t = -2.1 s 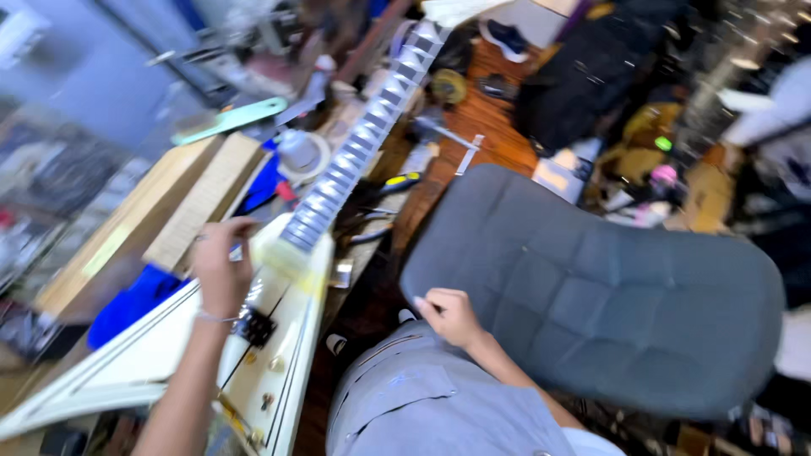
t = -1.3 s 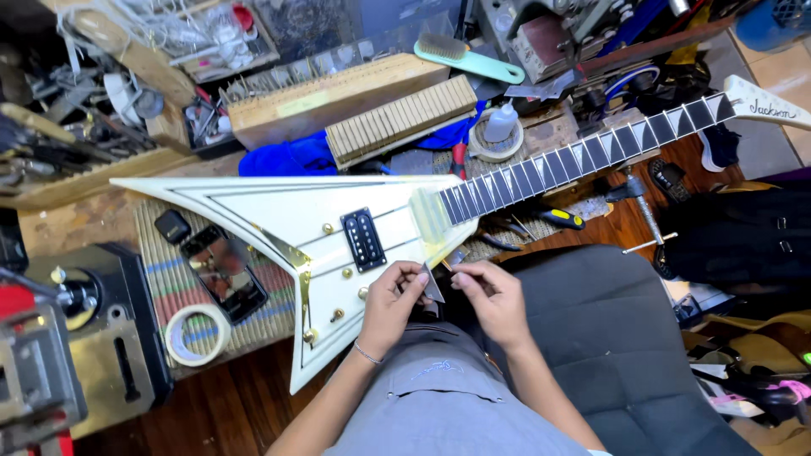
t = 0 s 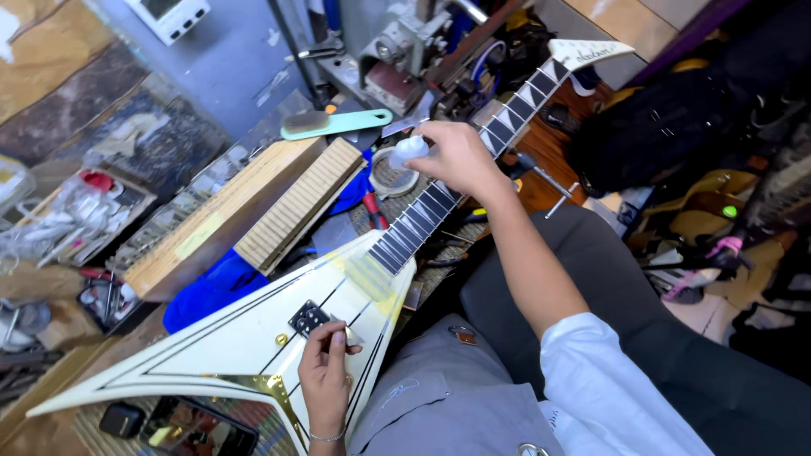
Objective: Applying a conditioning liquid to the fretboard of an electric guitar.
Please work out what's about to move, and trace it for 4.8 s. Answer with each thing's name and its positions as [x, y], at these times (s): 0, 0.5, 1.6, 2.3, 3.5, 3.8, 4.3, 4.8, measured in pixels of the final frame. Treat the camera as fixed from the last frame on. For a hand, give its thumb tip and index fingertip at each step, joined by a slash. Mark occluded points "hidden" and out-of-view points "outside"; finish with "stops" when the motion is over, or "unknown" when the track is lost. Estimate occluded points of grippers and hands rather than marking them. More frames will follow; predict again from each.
small translucent squeeze bottle: [409, 151] [546, 330] outside outside outside outside outside [782, 339]
small grey metal blade: [347, 336] [432, 347] outside outside outside outside outside [787, 327]
grey padded swivel chair: [596, 304] [596, 304] [596, 304] [612, 341] outside outside outside outside
left hand: [338, 335]/[345, 325] [423, 346]/[430, 343] outside outside/[626, 427] outside outside outside [773, 350]/[759, 330]
right hand: [410, 166]/[414, 151] [546, 341]/[558, 329] outside outside outside outside outside [804, 353]/[805, 332]

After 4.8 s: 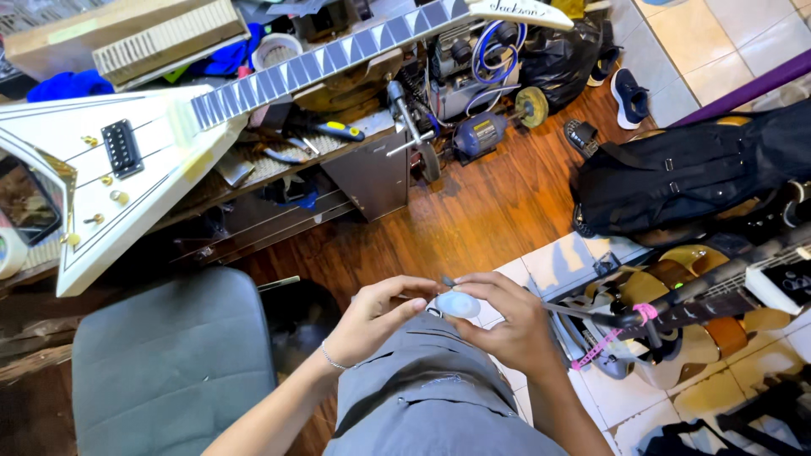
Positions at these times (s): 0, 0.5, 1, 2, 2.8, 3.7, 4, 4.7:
small translucent squeeze bottle: [457, 304] [474, 132] [458, 28] [473, 4] outside stops
small grey metal blade: [446, 281] [465, 119] [413, 39] [434, 28] [439, 27] [434, 27] stops
left hand: [424, 299]/[437, 283] [459, 128]/[459, 124] [408, 36]/[411, 37] [435, 32]/[427, 28] [437, 33]/[432, 28] [430, 31]/[428, 25] stops
right hand: [450, 314]/[455, 291] [466, 143]/[472, 115] [445, 41]/[454, 22] [473, 19]/[460, 2] [480, 10]/outside stops

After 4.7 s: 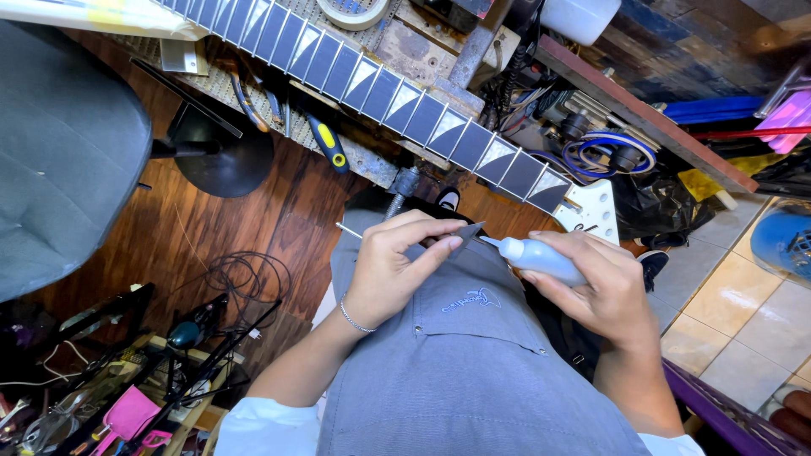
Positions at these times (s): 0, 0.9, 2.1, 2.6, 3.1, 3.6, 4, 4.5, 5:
small translucent squeeze bottle: [541, 260] [527, 274] [506, 277] [490, 247] [495, 241] [507, 250] [497, 235] [473, 234] [502, 246]
small grey metal blade: [466, 234] [471, 240] [444, 248] [393, 250] [399, 261] [415, 229] [397, 218] [365, 226] [421, 213]
left hand: [458, 239]/[465, 223] [463, 244]/[469, 227] [434, 256]/[440, 238] [386, 254]/[386, 233] [390, 266]/[388, 242] [409, 232]/[403, 208] [389, 219]/[390, 193] [352, 230]/[356, 202] [410, 214]/[418, 192]
right hand: [526, 270]/[532, 239] [514, 281]/[513, 253] [499, 295]/[494, 258] [483, 261]/[473, 227] [492, 257]/[478, 222] [494, 265]/[492, 233] [490, 247]/[484, 213] [464, 247]/[460, 206] [493, 261]/[496, 221]

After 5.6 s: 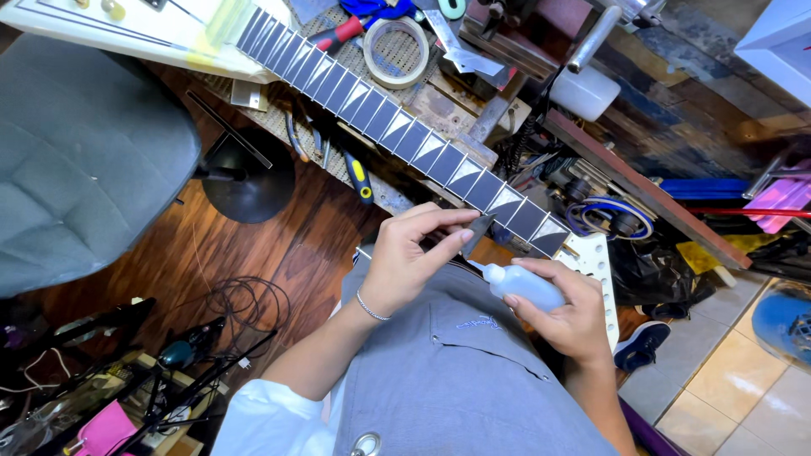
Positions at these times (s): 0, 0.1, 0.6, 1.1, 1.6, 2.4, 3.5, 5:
small translucent squeeze bottle: [523, 286] [522, 286] [516, 284] [517, 283] [519, 285] [536, 281] [542, 283] [542, 287]
small grey metal blade: [476, 232] [476, 234] [469, 234] [466, 236] [468, 240] [473, 251] [474, 257] [476, 260]
left hand: [468, 233]/[475, 216] [468, 234]/[475, 217] [462, 234]/[466, 216] [460, 235]/[466, 219] [463, 240]/[469, 223] [466, 251]/[475, 234] [467, 255]/[476, 241] [469, 257]/[479, 241]
right hand: [509, 294]/[519, 263] [508, 294]/[515, 264] [503, 292]/[509, 262] [505, 290]/[511, 259] [507, 290]/[514, 262] [522, 288]/[530, 258] [528, 287]/[537, 258] [529, 292]/[538, 264]

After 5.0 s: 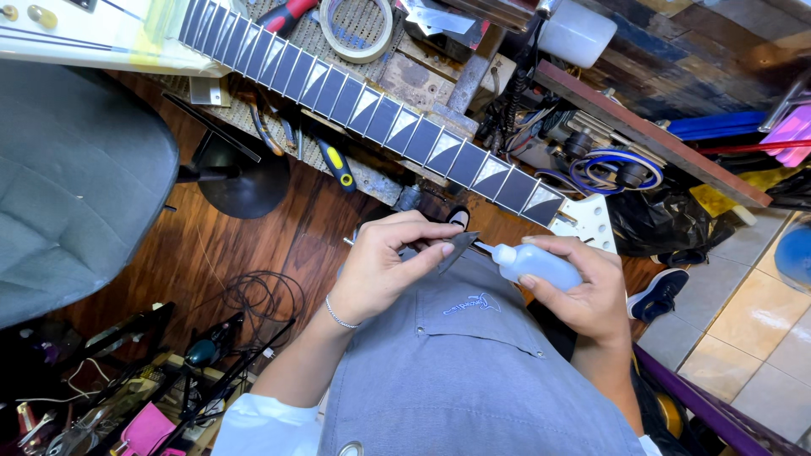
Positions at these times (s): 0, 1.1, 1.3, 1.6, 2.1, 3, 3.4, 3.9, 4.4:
small translucent squeeze bottle: [536, 266] [596, 312] [596, 312] [599, 313] [600, 315] [599, 316] [600, 318] [597, 315] [594, 314]
small grey metal blade: [457, 248] [526, 194] [526, 194] [525, 195] [526, 194] [531, 191] [535, 183] [521, 210] [511, 222]
left hand: [450, 246]/[460, 228] [516, 197]/[525, 177] [518, 196]/[526, 177] [518, 196]/[525, 178] [519, 195]/[526, 178] [525, 188]/[535, 173] [527, 182]/[537, 168] [510, 214]/[521, 202] [504, 228]/[516, 214]
right hand: [522, 272]/[530, 242] [592, 321]/[604, 287] stops

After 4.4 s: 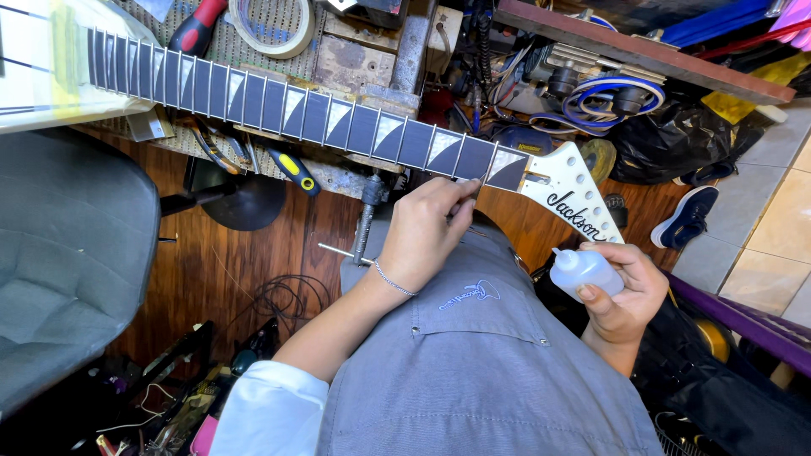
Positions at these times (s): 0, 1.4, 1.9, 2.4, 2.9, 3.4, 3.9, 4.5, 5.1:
small translucent squeeze bottle: [585, 272] [587, 267] [587, 265] [526, 237] [491, 223] [489, 226] [491, 230] [487, 235] [482, 243]
small grey metal blade: [475, 194] [490, 150] [475, 162] [438, 207] [406, 222] stops
left hand: [469, 201]/[478, 184] [481, 159]/[491, 138] [466, 168]/[474, 146] [429, 211]/[429, 188] [398, 226]/[399, 206] stops
right hand: [582, 283]/[596, 245] [585, 278]/[594, 242] [585, 275]/[594, 239] [512, 246]/[521, 211] [476, 231]/[481, 198] [476, 231]/[481, 198] [476, 236]/[482, 204] [474, 244]/[479, 211] [469, 250]/[472, 220]

